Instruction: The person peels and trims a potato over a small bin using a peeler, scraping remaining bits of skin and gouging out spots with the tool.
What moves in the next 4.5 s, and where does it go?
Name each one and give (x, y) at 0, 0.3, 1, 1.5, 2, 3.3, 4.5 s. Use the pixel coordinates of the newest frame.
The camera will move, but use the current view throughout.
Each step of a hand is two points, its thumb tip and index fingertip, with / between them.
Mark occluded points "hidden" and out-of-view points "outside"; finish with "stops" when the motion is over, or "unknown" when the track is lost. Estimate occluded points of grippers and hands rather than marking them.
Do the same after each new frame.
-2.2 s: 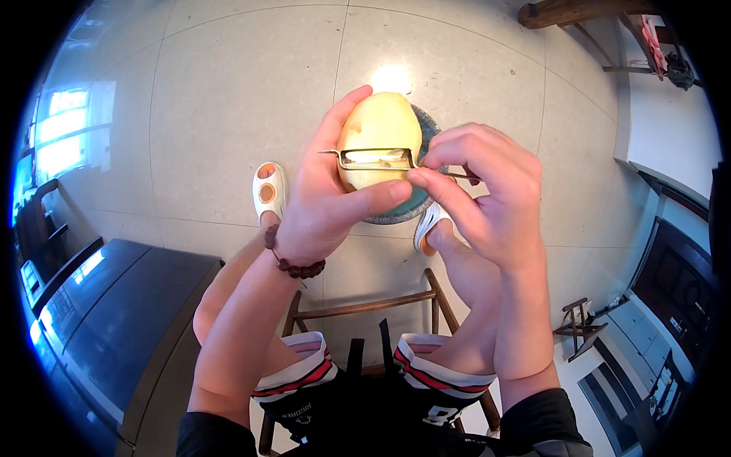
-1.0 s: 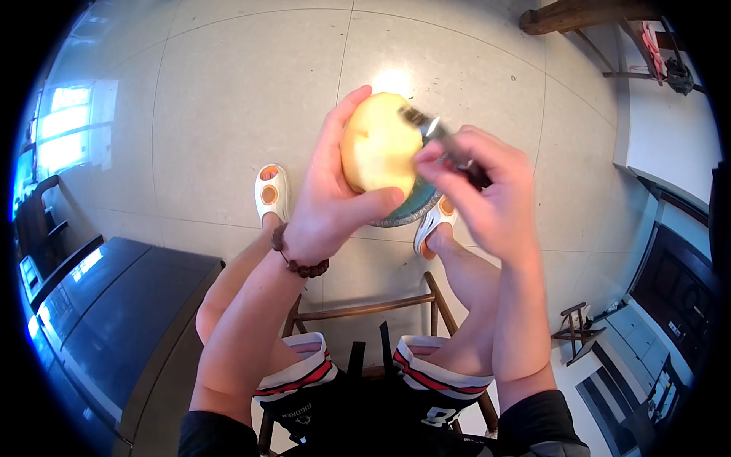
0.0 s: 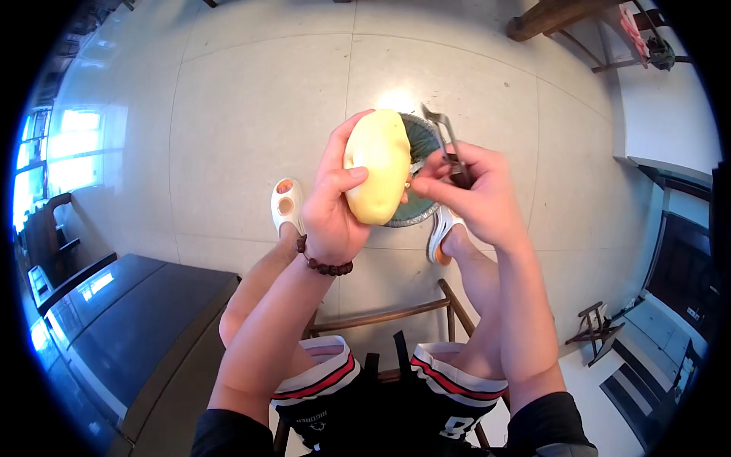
peeled yellow potato: (378, 166) (401, 191) (414, 177) (402, 174) (399, 174) (407, 175) (410, 171)
metal vegetable peeler: (448, 145) (448, 168) (435, 163) (427, 154) (421, 149) (431, 156) (441, 155)
left hand: (353, 161)/(368, 111) (406, 186)/(392, 133) (390, 152)/(413, 121) (374, 126)/(402, 118) (368, 122)/(396, 118) (403, 140)/(407, 124) (410, 145)/(403, 121)
right hand: (415, 183)/(422, 169) (472, 164)/(437, 139) (457, 157)/(432, 129) (443, 149)/(422, 125) (439, 146)/(424, 134) (437, 159)/(442, 147) (446, 160)/(458, 158)

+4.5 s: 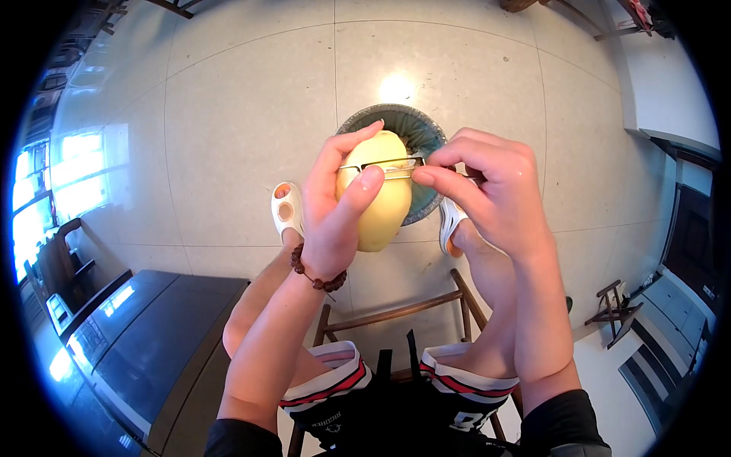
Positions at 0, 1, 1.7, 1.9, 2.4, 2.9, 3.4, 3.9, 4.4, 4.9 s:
peeled yellow potato: (378, 190) (382, 191) (384, 190) (386, 190) (383, 190) (359, 179) (358, 179) (388, 188) (390, 187) (394, 156)
metal vegetable peeler: (411, 169) (415, 168) (416, 166) (419, 167) (428, 148) (426, 151) (422, 148) (467, 113) (438, 120) (458, 108)
left hand: (370, 165)/(369, 127) (373, 163)/(375, 131) (371, 159)/(377, 129) (375, 160)/(378, 131) (347, 147)/(377, 127) (343, 154)/(344, 123) (372, 178)/(352, 119) (414, 217)/(389, 138) (414, 211)/(380, 149) (420, 195)/(372, 118)
right hand: (418, 176)/(434, 170) (424, 170)/(435, 170) (424, 173)/(439, 168) (426, 173)/(441, 168) (432, 151)/(451, 160) (430, 149)/(459, 174) (424, 145)/(455, 175) (435, 136)/(420, 149) (407, 167)/(406, 152) (396, 170)/(408, 131)

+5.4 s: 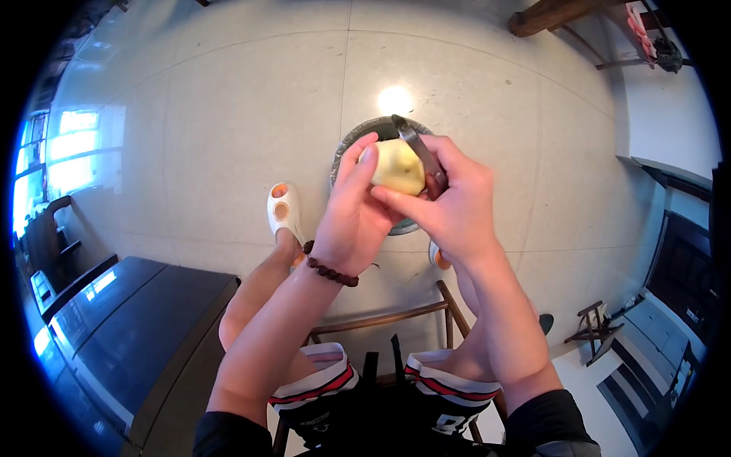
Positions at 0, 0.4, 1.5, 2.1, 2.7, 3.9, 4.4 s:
peeled yellow potato: (394, 167) (356, 164) (361, 162) (365, 164) (365, 165) (363, 170) (367, 173)
metal vegetable peeler: (421, 153) (403, 182) (399, 192) stops
left hand: (366, 151)/(379, 136) (335, 139)/(342, 123) (340, 167)/(344, 117) (345, 152)/(351, 124) (340, 155)/(348, 125) (355, 170)/(350, 137) (339, 166)/(358, 138)
right hand: (383, 186)/(403, 142) (407, 190)/(402, 140) (397, 197)/(400, 153) (406, 192)/(398, 145) (406, 193)/(396, 145) (399, 204)/(399, 151) (399, 206)/(399, 148)

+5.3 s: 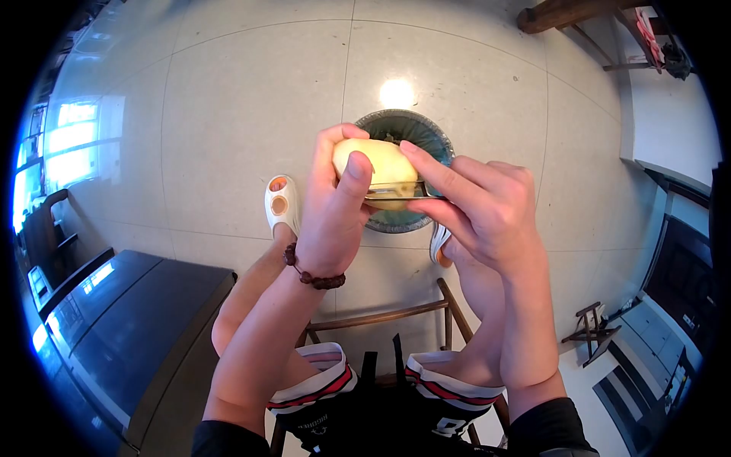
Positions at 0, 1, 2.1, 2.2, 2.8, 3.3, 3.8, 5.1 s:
peeled yellow potato: (377, 171) (378, 189) (364, 166) (364, 167) (375, 178) (374, 171) (363, 161) (358, 161)
metal vegetable peeler: (411, 192) (446, 150) (435, 153) (435, 155) (411, 172) (401, 180) (391, 195) (387, 199)
left hand: (332, 152)/(363, 133) (297, 140)/(369, 148) (326, 137)/(353, 133) (326, 137)/(354, 135) (341, 140)/(372, 132) (271, 155)/(361, 117) (265, 177)/(346, 102) (281, 191)/(337, 102)
right hand: (413, 207)/(408, 142) (447, 168)/(457, 129) (425, 174)/(438, 184) (422, 176)/(441, 192) (417, 183)/(406, 150) (401, 198)/(396, 138) (399, 208)/(391, 141) (385, 216)/(385, 142)

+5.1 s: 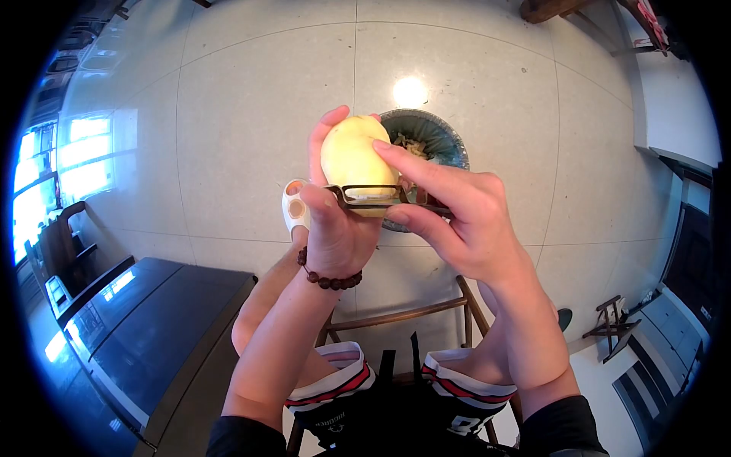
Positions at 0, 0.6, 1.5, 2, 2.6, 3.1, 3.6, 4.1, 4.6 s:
peeled yellow potato: (360, 163) (363, 167) (364, 171) (356, 162) (363, 164) (379, 172) stops
left hand: (284, 196)/(339, 107) (263, 193)/(342, 107) (260, 191)/(345, 109) (252, 174)/(339, 113) (254, 181)/(352, 115) (261, 172)/(376, 121) (257, 161)/(382, 122) (254, 164)/(383, 119) (274, 145)/(384, 117)
right hand: (389, 215)/(383, 144) (392, 218)/(386, 148) (391, 216)/(386, 151) (386, 214)/(395, 134) (385, 217)/(389, 138) (397, 208)/(400, 147) stops

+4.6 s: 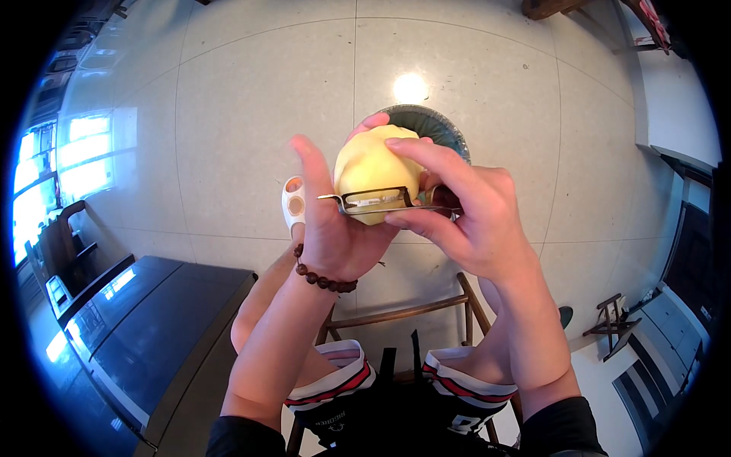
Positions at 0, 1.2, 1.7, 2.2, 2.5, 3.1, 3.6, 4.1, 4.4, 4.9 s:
peeled yellow potato: (377, 174) (382, 169) (365, 163) (362, 172) (372, 178) (353, 169) (394, 179) (375, 169) (386, 181) (368, 176)
metal vegetable peeler: (392, 201) (409, 207) (409, 210) (411, 208) (425, 194) (454, 136) (474, 123) (426, 148) (404, 167) (398, 190)
left hand: (271, 143)/(384, 113) (326, 125)/(374, 100) (276, 225)/(348, 90) (293, 226)/(356, 86) (330, 220)/(374, 99) (332, 158)/(365, 95) (413, 211)/(390, 120) (408, 184)/(367, 107) (382, 186)/(373, 112) (323, 189)/(368, 116)
right hand: (395, 217)/(395, 145) (406, 225)/(405, 148) (402, 232)/(404, 144) (406, 228)/(411, 142) (413, 221)/(420, 130) (452, 171)/(455, 160) (407, 190)/(428, 135) (442, 163)/(409, 120) (426, 166)/(399, 129) (407, 198)/(400, 129)

